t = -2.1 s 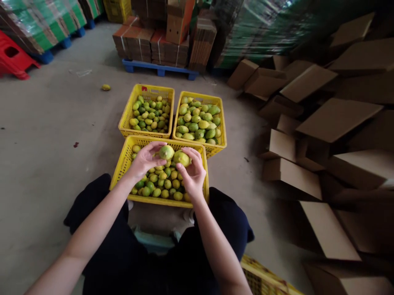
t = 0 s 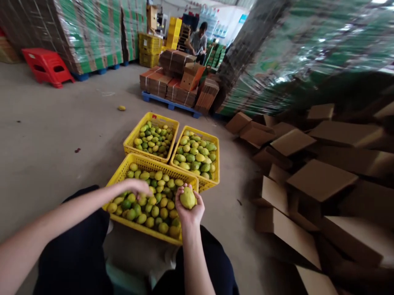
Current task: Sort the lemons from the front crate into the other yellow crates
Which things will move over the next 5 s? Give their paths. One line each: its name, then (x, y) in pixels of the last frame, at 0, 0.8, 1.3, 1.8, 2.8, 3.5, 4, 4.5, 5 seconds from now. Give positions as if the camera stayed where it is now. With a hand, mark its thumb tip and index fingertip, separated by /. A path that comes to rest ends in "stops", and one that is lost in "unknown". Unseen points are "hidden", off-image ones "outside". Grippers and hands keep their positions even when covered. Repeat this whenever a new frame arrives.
large pale yellow lemon: (188, 197) (149, 224) (205, 169) hidden hidden hidden hidden hidden hidden
small yellow lemon: hidden hidden hidden hidden hidden (134, 163) (133, 157) (143, 159) (158, 171)
large green lemon: hidden hidden hidden hidden hidden hidden hidden (163, 169) (173, 175)
right hand: (191, 192)/(192, 187) (150, 213)/(149, 211) (207, 163)/(205, 164) (204, 165)/(204, 167) (160, 194)/(162, 192) (150, 191)/(150, 192) (128, 195)/(126, 196) (160, 175)/(165, 166) (162, 180)/(173, 165)

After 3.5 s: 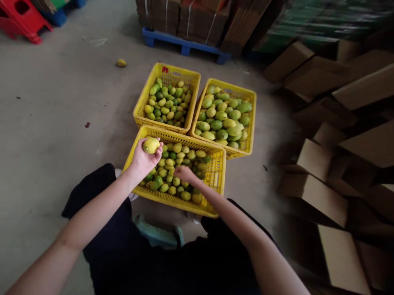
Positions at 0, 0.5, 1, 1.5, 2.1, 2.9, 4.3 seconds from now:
small yellow lemon: (151, 145) (149, 140) (163, 142) (187, 160) (184, 164) (186, 163) (171, 157)
large green lemon: hidden hidden (191, 151) (209, 162) (209, 165) (218, 166) (212, 168)
left hand: (149, 139)/(156, 138) (142, 133)/(155, 132) (160, 135)/(162, 138) (186, 171)/(185, 146) (187, 180)/(183, 152) (191, 182)/(182, 154) (172, 146)/(175, 147)
right hand: (172, 168)/(172, 170) (149, 172)/(148, 173) (188, 161)/(193, 146) (193, 170)/(207, 149) (202, 173)/(217, 152) (204, 176)/(223, 150) (220, 162)/(206, 158)

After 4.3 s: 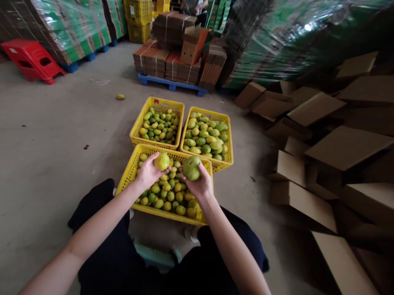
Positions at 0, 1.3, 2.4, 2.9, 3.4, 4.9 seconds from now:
small yellow lemon: (161, 161) (167, 159) (160, 160) (159, 157) (162, 175) (164, 161)
large green lemon: (192, 168) (186, 167) (198, 171) (191, 175) (191, 185) (185, 169)
left hand: (161, 153)/(164, 154) (168, 154)/(166, 154) (161, 151)/(164, 155) (157, 148)/(163, 149) (169, 159)/(170, 175) (159, 156)/(168, 154)
right hand: (196, 162)/(188, 161) (189, 160)/(189, 159) (204, 156)/(193, 160) (192, 160)/(188, 162) (187, 166)/(185, 172) (187, 162)/(182, 163)

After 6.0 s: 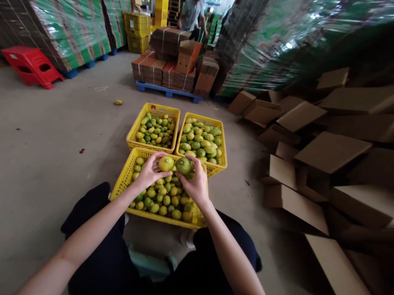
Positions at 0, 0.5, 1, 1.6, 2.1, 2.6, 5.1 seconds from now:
small yellow lemon: (166, 164) (169, 157) (166, 163) (174, 204) (168, 142) hidden hidden
large green lemon: (183, 166) (184, 168) (183, 172) (205, 168) (205, 170) (173, 186) hidden
left hand: (172, 174)/(165, 156) (166, 164)/(164, 152) (169, 168)/(170, 161) (180, 214)/(181, 210) (145, 148)/(147, 149) (160, 192)/(161, 192) (162, 201)/(161, 194)
right hand: (178, 172)/(185, 157) (180, 176)/(190, 162) (190, 166)/(184, 164) (213, 154)/(202, 155) (211, 156)/(203, 158) (172, 176)/(170, 180) (170, 225)/(169, 213)

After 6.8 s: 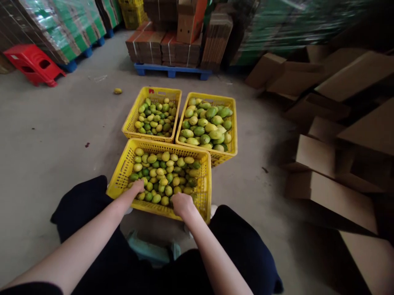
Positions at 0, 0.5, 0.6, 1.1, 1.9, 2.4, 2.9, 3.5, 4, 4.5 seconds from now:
dark green lemon: hidden hidden hidden hidden (143, 153) (151, 160) (164, 184) (149, 174) (146, 171) (148, 164)
greenish-yellow lemon: hidden hidden hidden hidden (171, 164) (186, 170) (174, 172) (164, 182) (153, 189) (169, 176)
left hand: (152, 190)/(148, 185) (158, 196)/(153, 192) (157, 202)/(153, 195) (150, 187)/(144, 186) (142, 145)/(147, 148) (156, 173)/(150, 152) (158, 187)/(165, 182) (147, 173)/(153, 164) (144, 158)/(149, 168) (146, 152)/(151, 159)
right hand: (179, 210)/(174, 206) (172, 216)/(168, 206) (169, 214)/(165, 204) (151, 169)/(151, 169) (168, 159)/(170, 153) (191, 158)/(187, 159) (179, 155)/(173, 165) (163, 164)/(161, 167) (152, 166)/(149, 172) (178, 155)/(170, 169)

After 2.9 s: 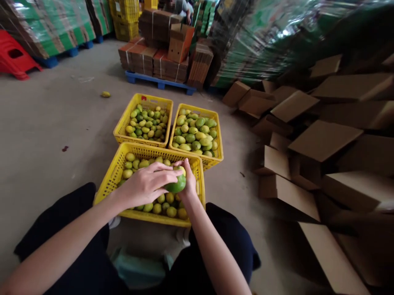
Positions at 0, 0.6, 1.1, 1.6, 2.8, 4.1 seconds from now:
dark green lemon: (175, 182) (157, 173) (151, 171) (152, 165) (145, 161) (119, 149)
greenish-yellow lemon: (180, 171) (171, 182) (159, 190) (173, 177) (175, 176) (158, 204)
left hand: (167, 186)/(178, 180) (156, 172)/(160, 163) (151, 157)/(154, 168) (150, 153)/(156, 159) (143, 151)/(149, 153) (115, 139)/(118, 136)
right hand: (185, 154)/(178, 165) (171, 164)/(166, 167) (159, 165)/(154, 173) (182, 156)/(175, 169) (178, 162)/(170, 164) (157, 190)/(157, 188)

